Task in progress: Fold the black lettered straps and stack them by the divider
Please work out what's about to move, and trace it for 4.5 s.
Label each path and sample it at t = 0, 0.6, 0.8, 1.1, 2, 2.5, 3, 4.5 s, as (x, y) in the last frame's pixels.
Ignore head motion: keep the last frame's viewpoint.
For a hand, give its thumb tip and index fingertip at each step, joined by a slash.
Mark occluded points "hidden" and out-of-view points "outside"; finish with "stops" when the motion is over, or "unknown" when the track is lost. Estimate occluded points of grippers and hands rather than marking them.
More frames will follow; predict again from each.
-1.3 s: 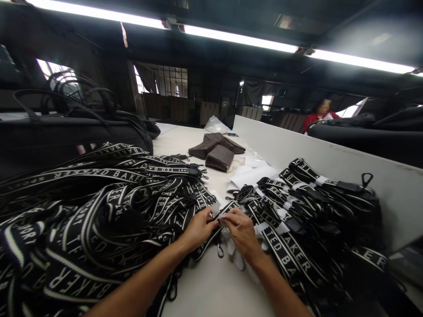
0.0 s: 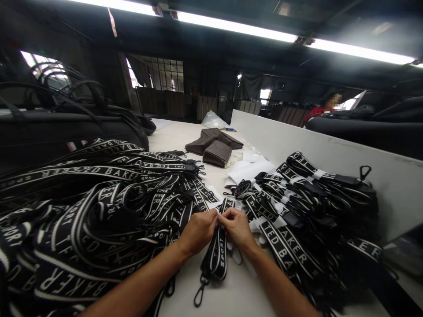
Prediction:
black lettered strap: (218, 238) (223, 242) (220, 242) (220, 244) (218, 238) (214, 232) (213, 231) (260, 203)
left hand: (215, 217)/(216, 225) (214, 221)/(217, 229) (216, 218)/(218, 224) (214, 219)/(217, 227) (215, 212)/(213, 220) (212, 207)/(210, 216) (212, 198)/(209, 208) (216, 208)/(212, 214)
right hand: (218, 216)/(223, 221) (219, 220)/(223, 221) (218, 219)/(219, 219) (216, 218)/(218, 220) (218, 212)/(219, 226) (218, 213)/(223, 225) (219, 211)/(223, 222) (252, 196)/(250, 199)

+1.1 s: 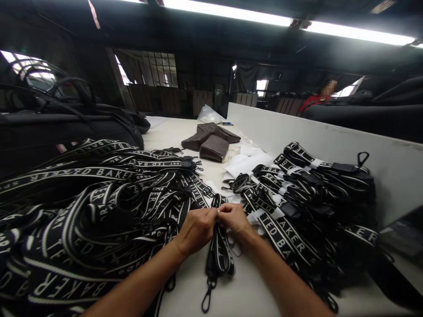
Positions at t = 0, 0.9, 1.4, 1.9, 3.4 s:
black lettered strap: (219, 238) (216, 232) (212, 227) (210, 225) (257, 196)
white paper band: (218, 211) (216, 211) (215, 211) (210, 207) hidden
left hand: (212, 214)/(215, 221) (213, 207)/(211, 214) (209, 202)/(208, 211) (208, 193)/(206, 203) (213, 202)/(209, 209)
right hand: (213, 213)/(216, 214) (215, 206)/(217, 220) (216, 208)/(221, 219) (216, 206)/(221, 216) (249, 189)/(247, 191)

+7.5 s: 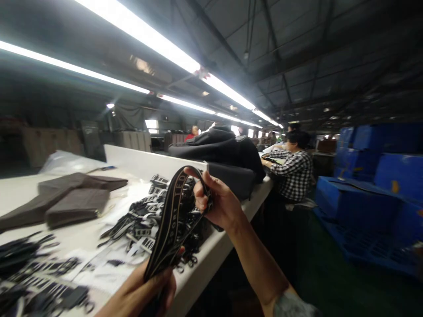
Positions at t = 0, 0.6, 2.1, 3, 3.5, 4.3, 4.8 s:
black lettered strap: (173, 220) (82, 268) outside (11, 304) (82, 233) (91, 265) (98, 260)
left hand: (174, 264)/(176, 284) (81, 238)/(113, 243) outside outside (31, 275)/(44, 242) (102, 267)/(108, 250) (107, 268)/(111, 255)
right hand: (206, 171)/(190, 172) (81, 213)/(79, 208) outside (26, 303)/(30, 312) (99, 234)/(93, 239) (92, 233)/(96, 231) (104, 225)/(107, 226)

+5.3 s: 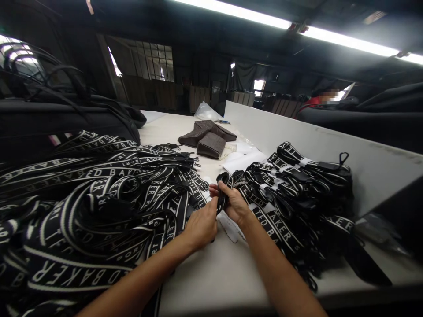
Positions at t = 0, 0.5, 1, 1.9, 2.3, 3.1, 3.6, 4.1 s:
black lettered strap: (221, 198) (225, 196) (203, 183) (196, 183) (197, 187) (207, 190) (209, 191) (201, 193)
white paper band: hidden hidden hidden (218, 180) (208, 189) (215, 201) (214, 205) (213, 192)
left hand: (216, 219)/(221, 199) (226, 209)/(225, 194) (204, 185)/(206, 189) (203, 180)/(203, 182) (207, 185)/(202, 182) (208, 194)/(210, 196) (209, 197)/(211, 198) (212, 191)/(208, 194)
right hand: (220, 180)/(217, 184) (226, 179)/(230, 182) (233, 173)/(223, 173) (217, 183)/(214, 186) (210, 192)/(210, 194) (212, 196)/(215, 194) (214, 194)/(219, 193) (214, 192)/(214, 194)

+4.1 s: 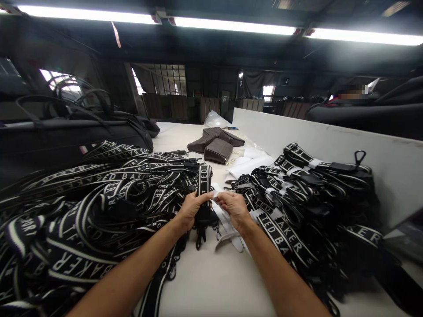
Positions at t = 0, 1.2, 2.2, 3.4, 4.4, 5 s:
black lettered strap: (204, 196) (188, 182) (208, 205) (210, 201) (206, 212) (205, 216)
white paper band: (216, 195) (213, 196) (200, 191) (208, 190) (208, 197) (206, 198)
left hand: (215, 195)/(211, 197) (199, 182)/(196, 184) (216, 199)/(218, 216) (215, 198)/(217, 196) (211, 201)/(214, 208) (204, 201)/(205, 206)
right hand: (216, 196)/(217, 198) (221, 186)/(215, 190) (213, 207)/(215, 208) (213, 193)/(216, 196) (211, 198)/(212, 202) (206, 200)/(208, 205)

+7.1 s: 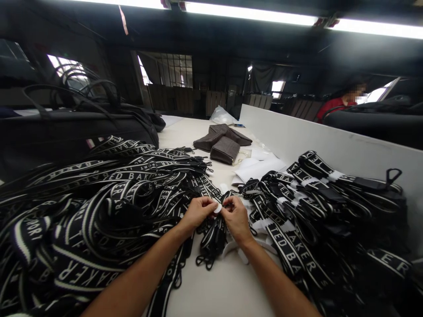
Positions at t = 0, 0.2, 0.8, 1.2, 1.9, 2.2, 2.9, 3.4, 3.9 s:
black lettered strap: (215, 226) (214, 227) (218, 226) (213, 220) (226, 209) (328, 156) (280, 188) (276, 190) hidden
white paper band: (217, 208) (216, 207) (219, 208) (215, 206) (222, 197) (320, 153) (277, 187) (277, 187) hidden
black lettered strap: hidden hidden hidden hidden hidden hidden hidden (210, 197) (210, 170)
left hand: (221, 204)/(218, 209) (217, 203)/(215, 211) (218, 203)/(217, 210) (214, 197)/(208, 204) (215, 194)/(211, 195) (211, 194)/(210, 195) (209, 192)/(207, 196) (196, 187)/(196, 190) (198, 188)/(198, 191)
right hand: (220, 206)/(223, 206) (216, 207)/(218, 213) (221, 203)/(224, 216) (221, 207)/(224, 217) (227, 193)/(224, 198) (337, 151)/(313, 150) (284, 186)/(281, 185) (216, 195)/(215, 194) (212, 171)/(217, 174)

